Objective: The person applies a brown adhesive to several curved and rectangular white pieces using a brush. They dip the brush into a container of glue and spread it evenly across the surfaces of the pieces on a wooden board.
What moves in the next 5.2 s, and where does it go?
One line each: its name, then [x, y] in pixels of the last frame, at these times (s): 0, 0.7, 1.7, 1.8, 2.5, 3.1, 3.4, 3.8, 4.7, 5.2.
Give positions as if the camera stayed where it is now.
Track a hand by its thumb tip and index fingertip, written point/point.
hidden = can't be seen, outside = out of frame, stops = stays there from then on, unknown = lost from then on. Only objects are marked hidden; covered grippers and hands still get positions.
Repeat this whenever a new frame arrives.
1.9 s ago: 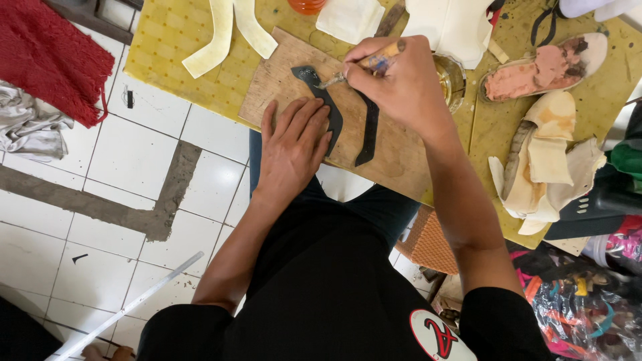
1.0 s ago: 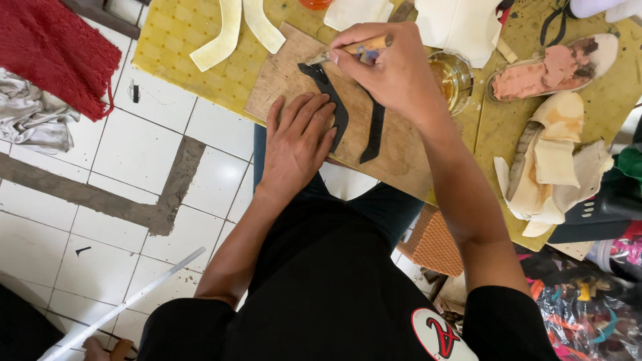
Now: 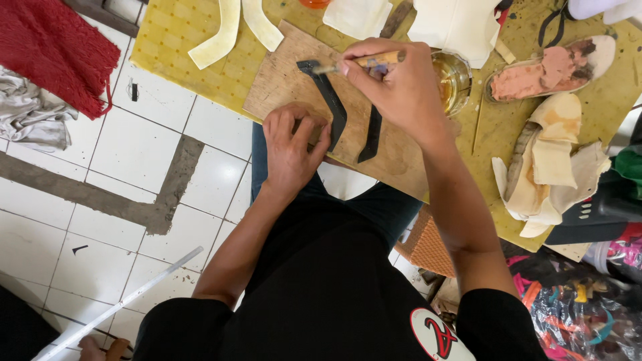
wooden-handled glue brush: [361, 62] [373, 67] [374, 88] [380, 102] [397, 140] [501, 83] [520, 83] [414, 145] [495, 104] [495, 96]
left hand: [325, 121]/[321, 124] [327, 119]/[322, 122] [324, 123]/[320, 122] [326, 128]/[323, 121] [328, 136]/[323, 126] [322, 137]/[323, 124] [320, 139]/[321, 126] [326, 144]/[317, 127] stops
right hand: [343, 64]/[340, 66] [351, 70]/[348, 73] [354, 90]/[352, 90] [360, 104]/[358, 103] [379, 131]/[382, 135] [483, 85]/[504, 125] [514, 71]/[508, 75] [395, 141]/[398, 132] [474, 99]/[475, 95] [478, 94]/[474, 95]

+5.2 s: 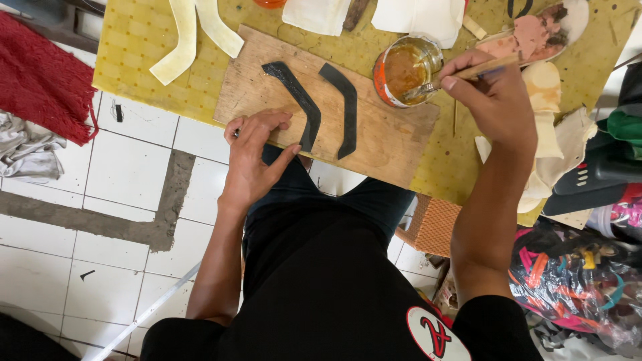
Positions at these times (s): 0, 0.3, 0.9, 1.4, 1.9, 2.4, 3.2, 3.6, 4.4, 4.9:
wooden-handled glue brush: [463, 76] [491, 65] [365, 133] [352, 144] [345, 151] [365, 127] [362, 122] [349, 141] [366, 120] [344, 147]
left hand: [299, 142]/[291, 122] [300, 142]/[290, 127] [298, 143]/[288, 126] [294, 143]/[286, 129] [272, 135]/[284, 118] [295, 148]/[288, 118] stops
right hand: [446, 77]/[443, 78] [479, 60]/[474, 64] [345, 130]/[347, 124] [331, 140]/[331, 138] [325, 149]/[326, 148] [347, 122]/[343, 119] [339, 126]/[339, 123] [336, 139]/[337, 134] [341, 120]/[341, 116] [326, 143]/[328, 143]

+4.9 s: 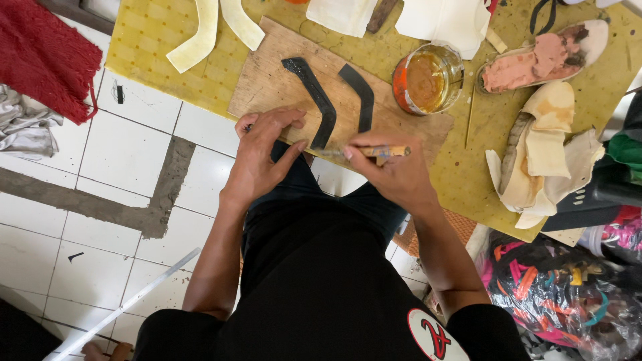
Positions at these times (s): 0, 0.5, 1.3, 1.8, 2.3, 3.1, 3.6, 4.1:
wooden-handled glue brush: [363, 151] [381, 116] [368, 88] [390, 95] [374, 142] [405, 140] [431, 141] [472, 156]
left hand: [308, 143]/[304, 113] [313, 150]/[304, 115] [311, 146]/[303, 128] [314, 148]/[304, 125] [310, 147]/[304, 121] [296, 138]/[302, 115] [290, 94]/[307, 46] [298, 84]/[322, 47]
right hand: [345, 145]/[347, 146] [364, 113]/[361, 111] [351, 86]/[344, 89] [367, 97]/[366, 102] [357, 139]/[355, 141] [385, 133]/[386, 126] [420, 149]/[423, 132] [470, 164]/[474, 144]

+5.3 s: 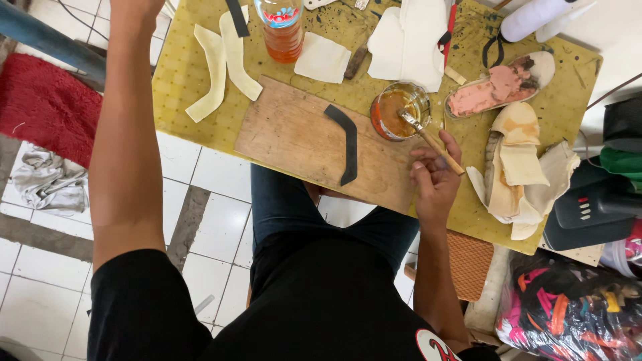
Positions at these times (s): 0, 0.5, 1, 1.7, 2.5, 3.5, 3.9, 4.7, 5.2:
black angled strip: [351, 133] [351, 133] [351, 133] [353, 136] outside outside outside stops
right hand: [417, 164]/[444, 134] [419, 166]/[446, 138] [420, 163]/[446, 135] [409, 163]/[440, 133] [409, 159]/[435, 130] [409, 159]/[436, 131] [408, 158]/[434, 131] [397, 152]/[473, 112] [387, 142]/[445, 104]

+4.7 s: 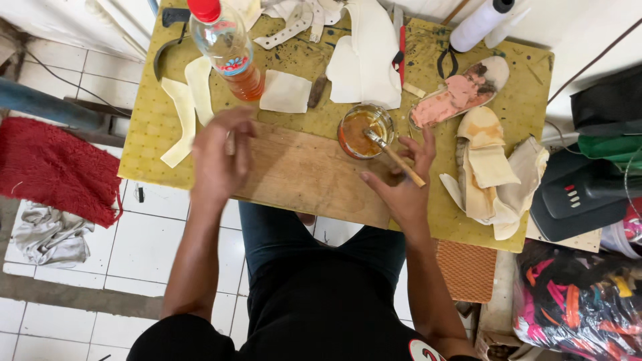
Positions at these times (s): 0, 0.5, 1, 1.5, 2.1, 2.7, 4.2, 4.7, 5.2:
wooden-handled glue brush: [394, 157] [394, 157] [394, 157] [394, 157] [394, 157] [394, 157] [396, 164] [457, 168] [445, 108]
white rectangular piece: hidden hidden hidden hidden [359, 46] [327, 123] [344, 183] [352, 186] [352, 186]
plastic bottle of amber glue: [229, 54] [229, 54] [229, 54] [229, 54] [229, 54] [229, 54] [229, 54] [229, 54] [325, 77]
red bottle cap: [204, 6] [204, 6] [204, 6] [204, 6] [204, 6] [204, 6] hidden hidden [378, 68]
large rounded white piece: [354, 68] [360, 70] [366, 50] [365, 58] [377, 49] [363, 66] stops
left hand: [240, 120]/[250, 120] [349, 93]/[343, 56] [352, 26]/[344, 18] [354, 47]/outside [354, 48]/outside [290, 126]/[280, 63] [359, 234]/[358, 201] [260, 105]/[188, 85] [345, 82]/[322, 55]
right hand: [361, 172]/[426, 125] [352, 163]/[400, 121] [375, 151]/[424, 123] [375, 151]/[423, 123] [374, 151]/[423, 124] [371, 163]/[419, 128] [391, 165]/[391, 146] [453, 156]/[436, 154] [424, 116]/[438, 110]

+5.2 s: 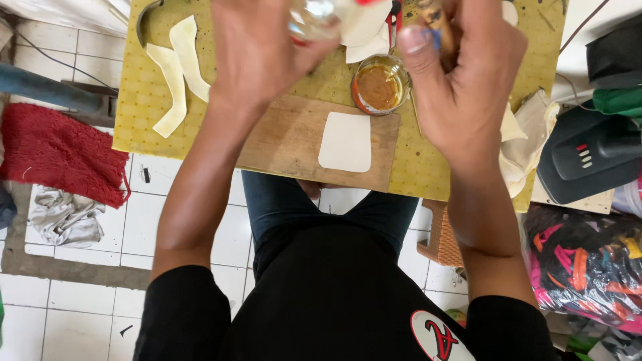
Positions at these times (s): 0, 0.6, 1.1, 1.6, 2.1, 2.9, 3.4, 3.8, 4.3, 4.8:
wooden-handled glue brush: [437, 25] [426, 115] [491, 116] [476, 104] [454, 108] [448, 105] [447, 102] [445, 97] [437, 88] [436, 88]
plastic bottle of amber glue: [313, 20] [337, 128] [334, 105] [313, 52] [312, 40] [311, 45] [312, 51] [313, 56] stops
red bottle cap: [369, 2] [418, 51] [459, 92] [451, 85] [434, 91] [428, 91] [427, 88] [424, 89] [416, 87] [414, 85]
left hand: [333, 21]/outside [362, 154]/[390, 111] [361, 130]/[375, 105] [338, 65]/[367, 55] [347, 56]/[366, 52] [345, 56]/[366, 51] [342, 61]/[369, 52] [339, 65]/[363, 56] [327, 80]/[364, 55] [332, 74]/[366, 55]
right hand: [413, 33]/[433, 35] [409, 117]/[421, 112] [453, 96]/[457, 78] [447, 93]/[453, 71] [433, 99]/[435, 80] [424, 100]/[428, 81] [422, 97]/[427, 77] [420, 97]/[424, 74] [412, 96]/[419, 76] [410, 96]/[420, 72]

